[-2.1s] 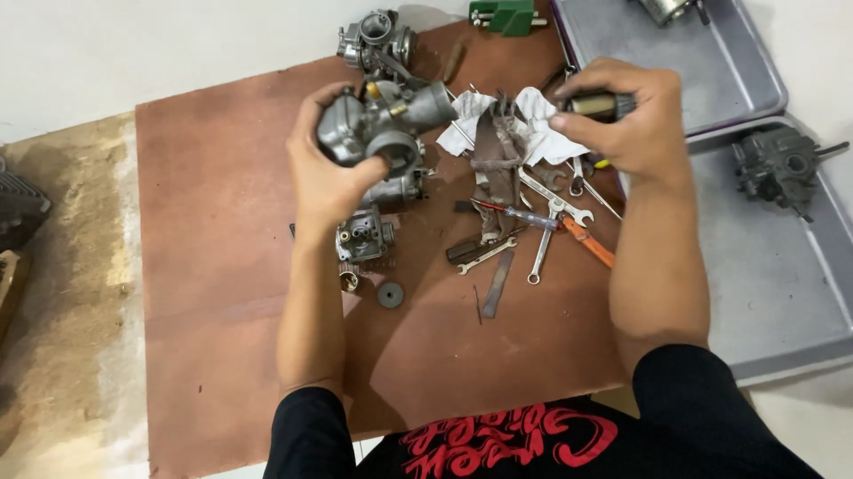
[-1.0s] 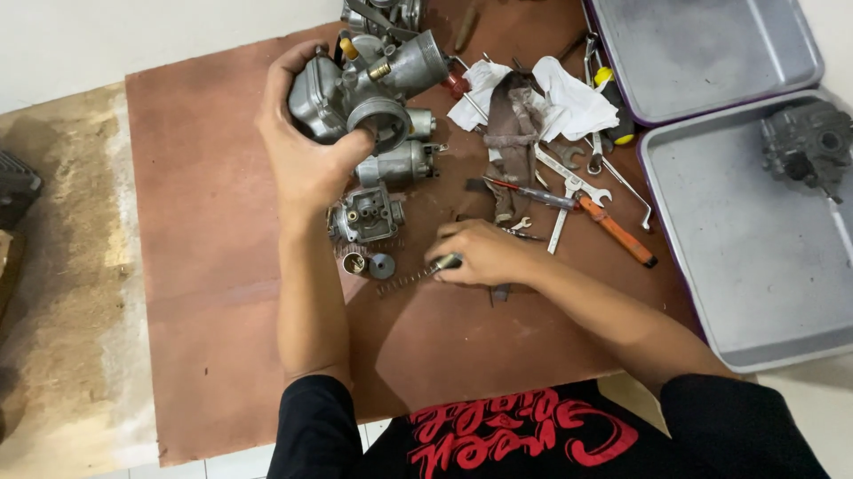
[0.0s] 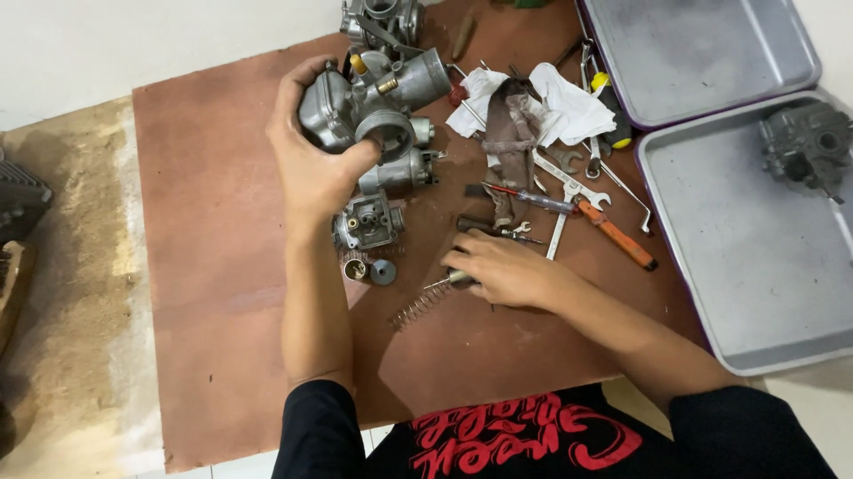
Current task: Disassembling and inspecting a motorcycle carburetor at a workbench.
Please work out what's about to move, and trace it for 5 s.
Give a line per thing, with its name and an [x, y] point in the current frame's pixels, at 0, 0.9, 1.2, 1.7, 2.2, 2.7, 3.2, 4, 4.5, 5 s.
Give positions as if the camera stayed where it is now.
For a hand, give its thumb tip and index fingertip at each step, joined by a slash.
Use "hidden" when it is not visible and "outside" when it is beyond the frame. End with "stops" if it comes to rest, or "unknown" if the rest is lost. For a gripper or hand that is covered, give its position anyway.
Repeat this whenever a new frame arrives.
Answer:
silver carburetor with brass fittings: [367, 106] [368, 108] [368, 107] [367, 106] [367, 108] [358, 107] [327, 98] [266, 97] stops
brass throttle slide with needle and coil spring: [440, 287] [442, 289] [442, 289] [443, 288] [443, 288] [426, 301] [409, 132] hidden hidden hidden
left hand: [372, 142]/[333, 61] [372, 142]/[334, 61] [372, 141]/[335, 62] [371, 141]/[334, 62] [372, 142]/[332, 64] [365, 141]/[321, 62] [336, 139]/[286, 53] [282, 143]/[212, 55] stops
right hand: [477, 286]/[449, 263] [476, 290]/[455, 267] [477, 287]/[458, 266] [497, 265]/[473, 265] [492, 251]/[472, 250] [446, 282]/[440, 275] [417, 153]/[402, 128] [366, 136]/[347, 111] [420, 175]/[404, 149] [329, 144]/[315, 112]

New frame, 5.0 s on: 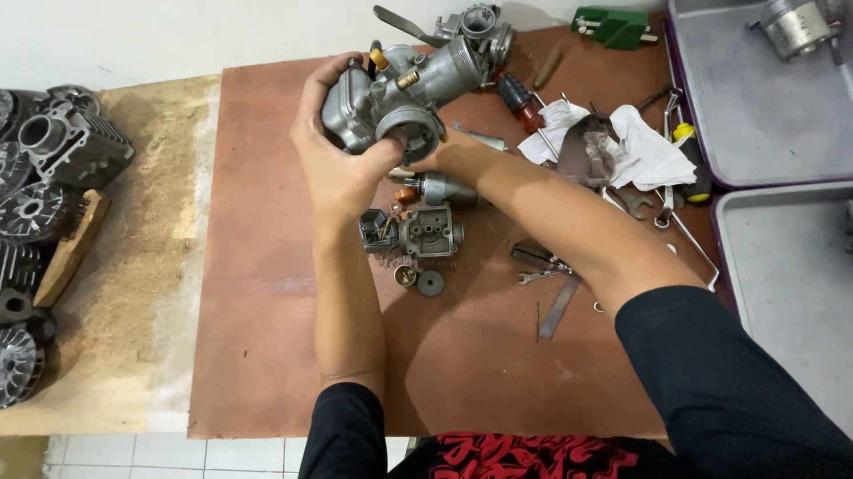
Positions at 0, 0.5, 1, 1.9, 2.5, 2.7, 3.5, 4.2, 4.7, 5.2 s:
silver carburetor with brass fittings: [396, 101] [414, 106] [509, 149] [585, 167] [601, 163] [599, 162] [590, 174] [590, 178] [588, 181] [578, 173]
left hand: [397, 143]/[358, 57] [417, 145]/[385, 61] [513, 186]/[496, 97] [498, 134]/[547, 171] [564, 188]/[563, 210] [574, 189]/[557, 202] [534, 129]/[588, 183] [536, 146]/[546, 190] [530, 133]/[584, 189] [527, 143]/[573, 178]
right hand: [408, 153]/[400, 121] [443, 108]/[440, 108] [567, 176]/[582, 115] [648, 135]/[663, 108] [649, 86]/[664, 95] [648, 85]/[661, 92] [653, 122]/[672, 117] [649, 134]/[695, 85] [653, 126]/[660, 123] [643, 129]/[671, 132]

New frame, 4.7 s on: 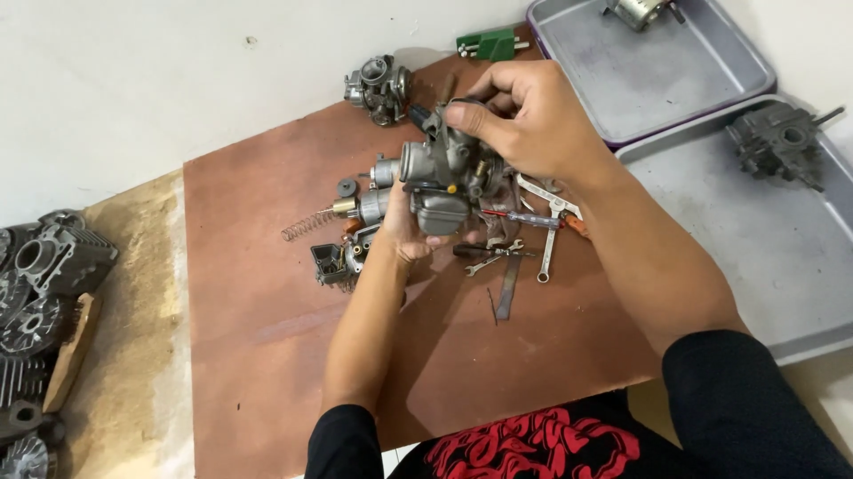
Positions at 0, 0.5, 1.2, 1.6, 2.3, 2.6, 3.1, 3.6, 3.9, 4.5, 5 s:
silver carburetor with brass fittings: [446, 173] [446, 170] [445, 171] [456, 181] [453, 202] [445, 204] [443, 205] [456, 194] [467, 197] [462, 229] [441, 253]
left hand: [404, 150]/[461, 183] [419, 160]/[465, 179] [436, 172]/[473, 191] [392, 143]/[462, 179] [422, 151]/[466, 181] [426, 162]/[466, 184] [431, 172]/[471, 186] [431, 168]/[480, 182] [422, 170]/[476, 190] [442, 223]/[450, 212] [421, 233]/[439, 245]
right hand: [452, 118]/[463, 115] [444, 121]/[471, 119] [444, 124]/[442, 103] [442, 115]/[482, 111] [428, 157]/[470, 130] [460, 235]/[443, 134] [467, 222]/[439, 139] [465, 153]/[457, 129] [480, 141]/[463, 129] [465, 180]/[449, 173] [464, 210]/[460, 209]

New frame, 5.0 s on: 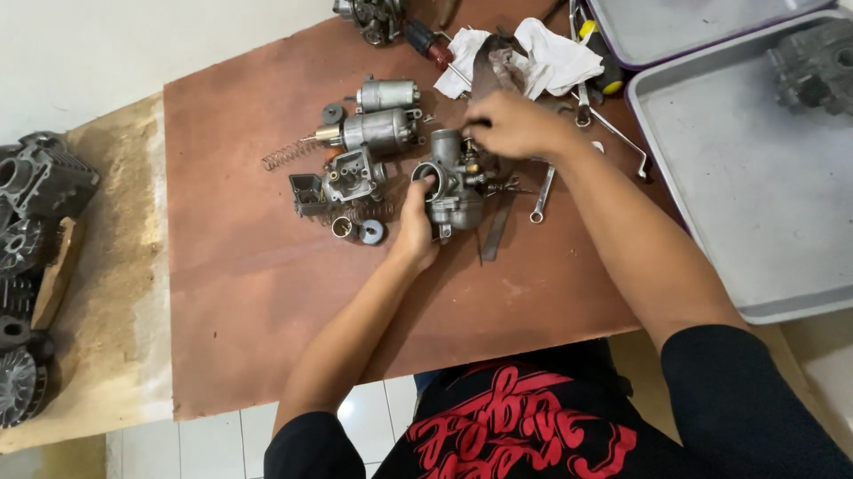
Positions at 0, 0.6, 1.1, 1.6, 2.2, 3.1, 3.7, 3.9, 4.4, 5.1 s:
silver carburetor with brass fittings: [450, 189] [443, 196] [441, 184] [438, 180] [441, 176] [467, 152] [479, 111] [476, 114] [455, 144] [443, 141]
dark brown-handled screwdriver: [493, 188] [476, 146] [503, 96] [472, 3] [464, 19] [451, 64] [464, 15] [458, 17] [437, 73] [433, 56]
left hand: [429, 166]/[448, 181] [405, 161]/[442, 178] [408, 166]/[453, 174] [405, 160]/[452, 177] [402, 154]/[456, 174] [442, 168]/[483, 186] [498, 239]/[477, 185] [523, 253]/[489, 192] [517, 258]/[523, 231] [489, 216]/[465, 165]
right hand: [478, 142]/[472, 141] [488, 174]/[496, 161] [506, 137]/[500, 114] [514, 98]/[523, 62] [498, 113]/[490, 89] [473, 142]/[470, 124] [491, 110]/[489, 88] [486, 115]/[484, 87] [463, 153]/[461, 131] [460, 136]/[455, 117]

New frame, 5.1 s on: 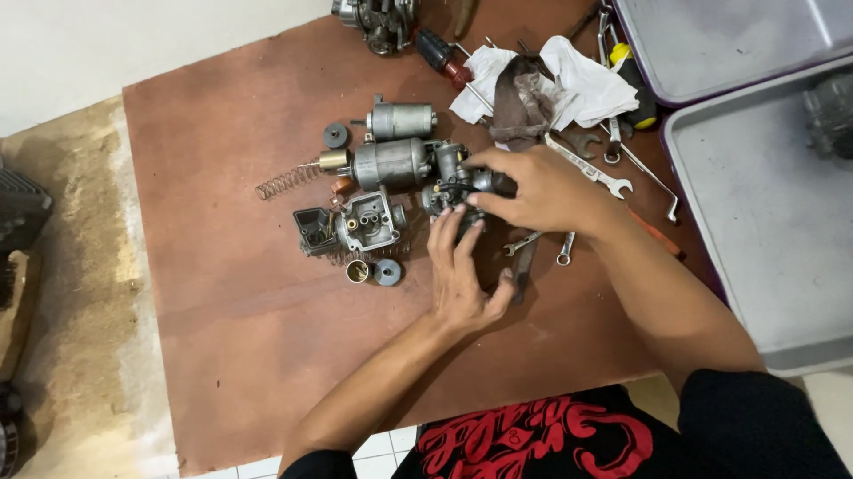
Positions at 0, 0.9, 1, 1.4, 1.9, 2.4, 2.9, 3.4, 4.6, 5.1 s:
silver carburetor with brass fittings: [456, 193] [479, 201] [483, 204] [494, 201] [492, 203] [488, 206] [482, 205] [486, 204] [486, 194] [488, 196]
dark brown-handled screwdriver: [496, 182] [512, 186] [514, 186] [551, 153] [543, 187] [522, 215] [516, 224] [511, 232] hidden [510, 229]
left hand: [506, 268]/[482, 221] [492, 251]/[433, 192] [495, 246]/[446, 195] [502, 245]/[465, 206] [505, 246]/[464, 204] [506, 247]/[466, 205] [506, 247]/[466, 207] [503, 248]/[468, 212] [493, 244]/[465, 206] [497, 237]/[463, 202]
right hand: [479, 195]/[471, 168] [499, 190]/[484, 188] [503, 192]/[488, 186] [516, 166]/[507, 145] [522, 190]/[503, 193] [505, 228]/[477, 231] [495, 226]/[472, 239] [492, 244]/[479, 247] [515, 247]/[462, 241] [526, 238]/[486, 213]

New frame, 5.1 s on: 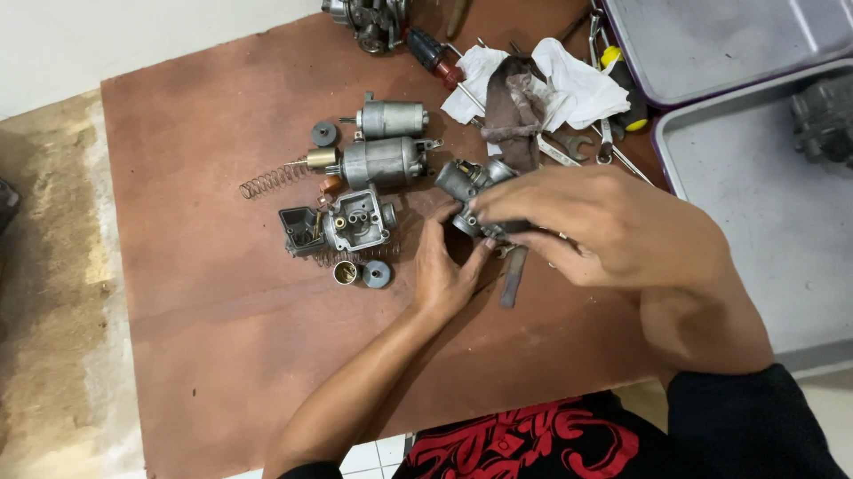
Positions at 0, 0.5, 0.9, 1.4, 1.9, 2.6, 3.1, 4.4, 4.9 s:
right hand: [525, 238]/[486, 211] [505, 252]/[489, 237] [513, 260]/[482, 237] [500, 226]/[468, 207] [514, 246]/[475, 228] [507, 255]/[481, 232] [515, 226]/[467, 221] [504, 223]/[493, 184] [484, 207]/[501, 184]

